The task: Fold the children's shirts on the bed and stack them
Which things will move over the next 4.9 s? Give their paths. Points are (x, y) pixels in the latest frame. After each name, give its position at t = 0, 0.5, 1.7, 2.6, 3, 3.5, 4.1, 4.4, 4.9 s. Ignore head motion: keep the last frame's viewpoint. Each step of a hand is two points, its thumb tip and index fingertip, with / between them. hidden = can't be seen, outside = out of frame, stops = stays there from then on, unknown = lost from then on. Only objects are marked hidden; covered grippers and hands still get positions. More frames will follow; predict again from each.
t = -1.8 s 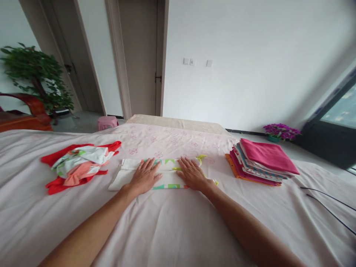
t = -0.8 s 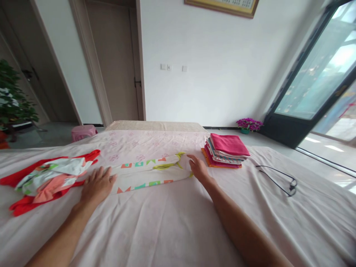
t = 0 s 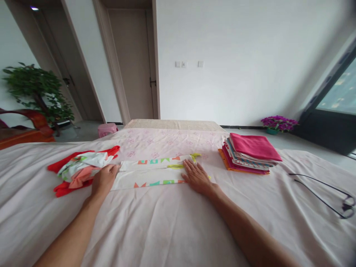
white printed shirt with yellow-green trim: (157, 173) (158, 172) hidden (181, 171) (182, 170) (181, 169) (178, 170) (169, 172) (160, 173)
left hand: (118, 166)/(119, 168) (126, 168)/(116, 171) unknown
right hand: (184, 174)/(183, 163) (184, 174)/(183, 163) (205, 161)/(203, 157) (206, 166)/(204, 159) (205, 166)/(202, 161) (205, 165)/(202, 161) (207, 164)/(204, 159) (197, 166)/(193, 158) (176, 173)/(170, 166)

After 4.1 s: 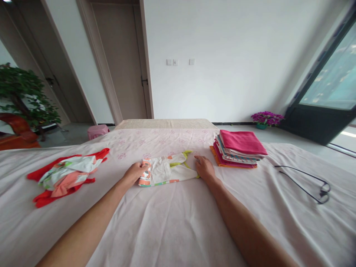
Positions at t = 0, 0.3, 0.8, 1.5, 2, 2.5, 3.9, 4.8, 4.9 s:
white printed shirt with yellow-green trim: (168, 170) (158, 172) (149, 174) (164, 175) (166, 169) (169, 168) (165, 167) stops
left hand: (152, 166)/(148, 170) (140, 167)/(139, 166) (137, 163)/(135, 161) (170, 160)/(168, 157) (167, 178)/(165, 164) (175, 181)/(172, 169) (166, 166)/(168, 166) stops
right hand: (198, 162)/(195, 157) (187, 164)/(183, 157) (166, 173)/(160, 166) (174, 157)/(169, 160) (172, 169)/(169, 157) (177, 169)/(175, 161) (181, 181)/(177, 180) (178, 175)/(174, 173) (177, 173)/(176, 173)

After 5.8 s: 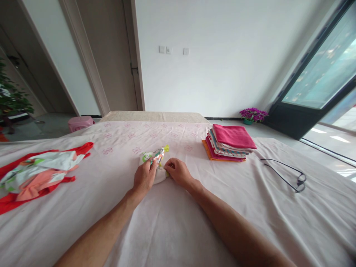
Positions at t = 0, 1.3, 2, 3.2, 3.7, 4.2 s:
left hand: (155, 160)/(158, 161) (158, 171)/(156, 159) (150, 161)/(149, 153) (127, 187)/(126, 174) stops
right hand: (166, 169)/(166, 168) (161, 176)/(157, 161) (160, 159)/(159, 149) (171, 163)/(171, 156) (157, 161)/(166, 158) (153, 161)/(164, 158)

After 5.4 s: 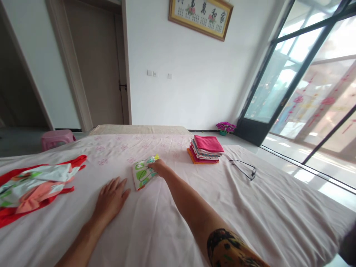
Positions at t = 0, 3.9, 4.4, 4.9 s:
white printed shirt with yellow-green trim: (145, 172) (211, 142) (213, 142) (208, 141)
right hand: (146, 166)/(147, 166) (196, 141)/(197, 137) (196, 141)/(195, 137) (174, 169)/(172, 161)

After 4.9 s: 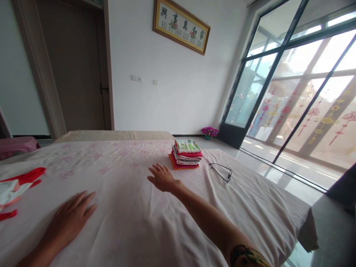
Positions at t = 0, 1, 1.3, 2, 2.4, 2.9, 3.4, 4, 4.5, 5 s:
white printed shirt with orange trim: (10, 193) outside outside (100, 201) stops
left hand: (92, 206)/(93, 195) outside outside (76, 202)/(78, 194) (76, 203)/(76, 195) (75, 203)/(75, 196) (74, 202)/(75, 196) (71, 201)/(73, 196) unknown
right hand: (149, 176)/(149, 168) (143, 190)/(142, 181) (143, 189)/(142, 181) (146, 186)/(143, 181) stops

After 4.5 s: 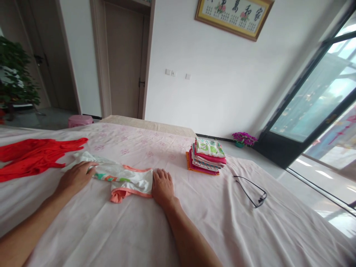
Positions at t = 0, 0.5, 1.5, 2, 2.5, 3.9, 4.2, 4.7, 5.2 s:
white printed shirt with orange trim: (114, 177) (114, 177) (120, 166) (121, 148) (136, 136) (132, 165) stops
right hand: (155, 179)/(152, 172) (155, 179)/(151, 172) (158, 151)/(161, 156) (166, 131)/(169, 133) (176, 145)/(174, 143) (152, 171)/(154, 161) stops

